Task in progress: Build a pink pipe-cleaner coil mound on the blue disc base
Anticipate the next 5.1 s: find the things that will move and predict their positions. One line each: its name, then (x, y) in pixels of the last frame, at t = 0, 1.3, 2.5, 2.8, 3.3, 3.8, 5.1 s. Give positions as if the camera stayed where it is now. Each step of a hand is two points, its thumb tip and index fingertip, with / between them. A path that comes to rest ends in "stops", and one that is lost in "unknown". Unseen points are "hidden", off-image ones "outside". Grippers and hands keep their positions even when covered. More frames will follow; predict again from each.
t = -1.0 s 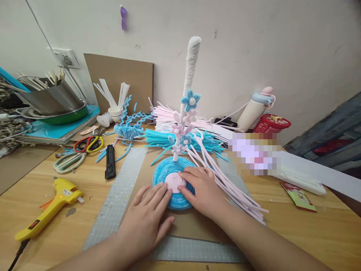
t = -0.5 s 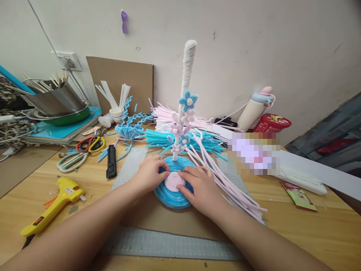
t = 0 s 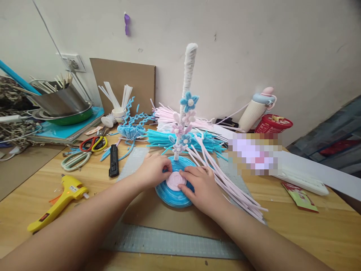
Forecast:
left hand: (168, 173)/(170, 173) (157, 182)/(170, 187) (154, 178)/(168, 182) (151, 180)/(169, 184) (147, 195)/(171, 190) (157, 204)/(179, 191) (173, 209)/(197, 192)
right hand: (180, 185)/(178, 175) (180, 184)/(178, 174) (180, 184)/(178, 174) (180, 184)/(178, 174) (181, 184)/(179, 175) (190, 179)/(177, 176) (190, 175)/(178, 176)

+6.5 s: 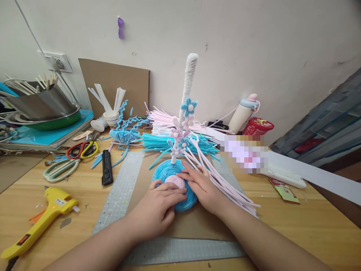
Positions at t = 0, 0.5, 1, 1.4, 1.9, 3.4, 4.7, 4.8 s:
yellow hot glue gun: (51, 212) (51, 212) (51, 212) (51, 212) (51, 212) (48, 217) (128, 197) (134, 196)
left hand: (170, 207)/(190, 202) (161, 186)/(171, 182) (168, 188)/(167, 190) (181, 217)/(171, 190) (157, 183)/(160, 176) (61, 216)/(42, 209) unknown
right hand: (190, 181)/(180, 163) (181, 185)/(176, 169) (180, 190)/(176, 173) (180, 192)/(174, 174) (189, 176)/(184, 166) (179, 192)/(170, 177) (177, 195)/(168, 183) (176, 195)/(167, 183)

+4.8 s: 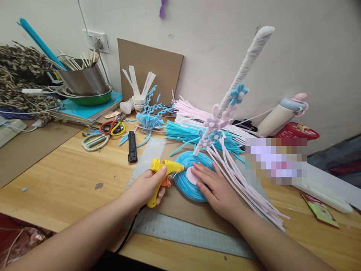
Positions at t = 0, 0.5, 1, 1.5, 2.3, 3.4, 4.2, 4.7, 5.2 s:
yellow hot glue gun: (161, 175) (161, 174) (160, 182) (165, 189) (114, 174) (89, 175) stops
left hand: (169, 166)/(170, 185) (169, 165)/(167, 184) (166, 173)/(166, 189) (174, 182)/(169, 201) (125, 182)/(123, 177) (186, 191)/(197, 184) (188, 189)/(195, 184) stops
right hand: (198, 184)/(189, 171) (198, 184)/(188, 173) (198, 183)/(189, 168) (205, 183)/(191, 167) (202, 180)/(191, 170) (194, 180)/(187, 172) (207, 173)/(198, 170) (208, 191)/(197, 186) (217, 165)/(211, 166)

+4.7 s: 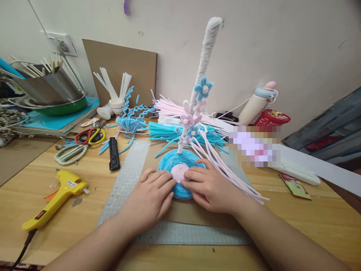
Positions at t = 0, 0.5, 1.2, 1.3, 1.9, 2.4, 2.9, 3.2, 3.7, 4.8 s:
yellow hot glue gun: (64, 193) (64, 193) (64, 193) (64, 193) (64, 193) (64, 193) (64, 193) (64, 193) (64, 193) (56, 207)
left hand: (172, 192)/(180, 185) (172, 193)/(179, 185) (172, 193)/(179, 185) (172, 193)/(179, 186) (172, 192)/(179, 185) (174, 195)/(180, 187) (171, 193)/(180, 185) (172, 190)/(178, 184) (174, 194)/(180, 185) (60, 229)/(56, 200)
right hand: (192, 189)/(181, 186) (198, 162)/(193, 164) (186, 174)/(177, 169) (188, 173)/(179, 168) (190, 176)/(185, 162) (189, 177)/(184, 164) (183, 182)/(173, 170) (182, 179)/(176, 161) (189, 180)/(178, 175) (191, 182)/(179, 173)

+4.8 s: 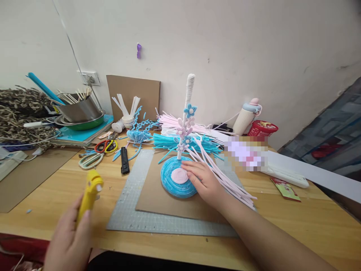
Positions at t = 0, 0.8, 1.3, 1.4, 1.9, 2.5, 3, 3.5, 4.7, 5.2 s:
yellow hot glue gun: (90, 193) (218, 192) (212, 190) (212, 190) (209, 194) (220, 192) (219, 195) (208, 196) stops
left hand: (91, 210)/(89, 189) (179, 176)/(182, 175) (180, 176)/(183, 175) (180, 176)/(183, 175) (179, 176)/(183, 176) (179, 176)/(185, 174) (178, 177)/(180, 174) (177, 176)/(178, 179) (176, 186)/(182, 184) (175, 182)/(179, 184)
right hand: (185, 178)/(177, 172) (211, 192)/(207, 196) (206, 187)/(205, 198) (205, 189)/(205, 199) (203, 193)/(205, 205) (217, 191)/(216, 195) (220, 192)/(230, 216) (193, 183)/(184, 181) (194, 180)/(184, 177) (186, 175)/(183, 171)

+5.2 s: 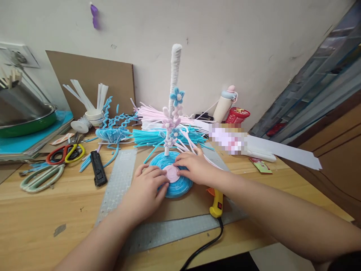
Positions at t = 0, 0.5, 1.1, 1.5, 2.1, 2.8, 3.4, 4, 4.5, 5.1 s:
left hand: (167, 184)/(171, 185) (165, 180)/(171, 182) (162, 180)/(172, 182) (159, 181)/(175, 181) (160, 184)/(176, 179) (155, 185)/(176, 182) (156, 186)/(175, 182) (159, 183)/(176, 182) stops
right hand: (177, 172)/(173, 168) (177, 170)/(175, 173) (177, 171)/(177, 173) (180, 169)/(175, 175) (176, 172)/(176, 172) (178, 176)/(176, 173) (178, 172)/(179, 173) (178, 172)/(176, 174) (182, 167)/(176, 163) (178, 172)/(173, 169)

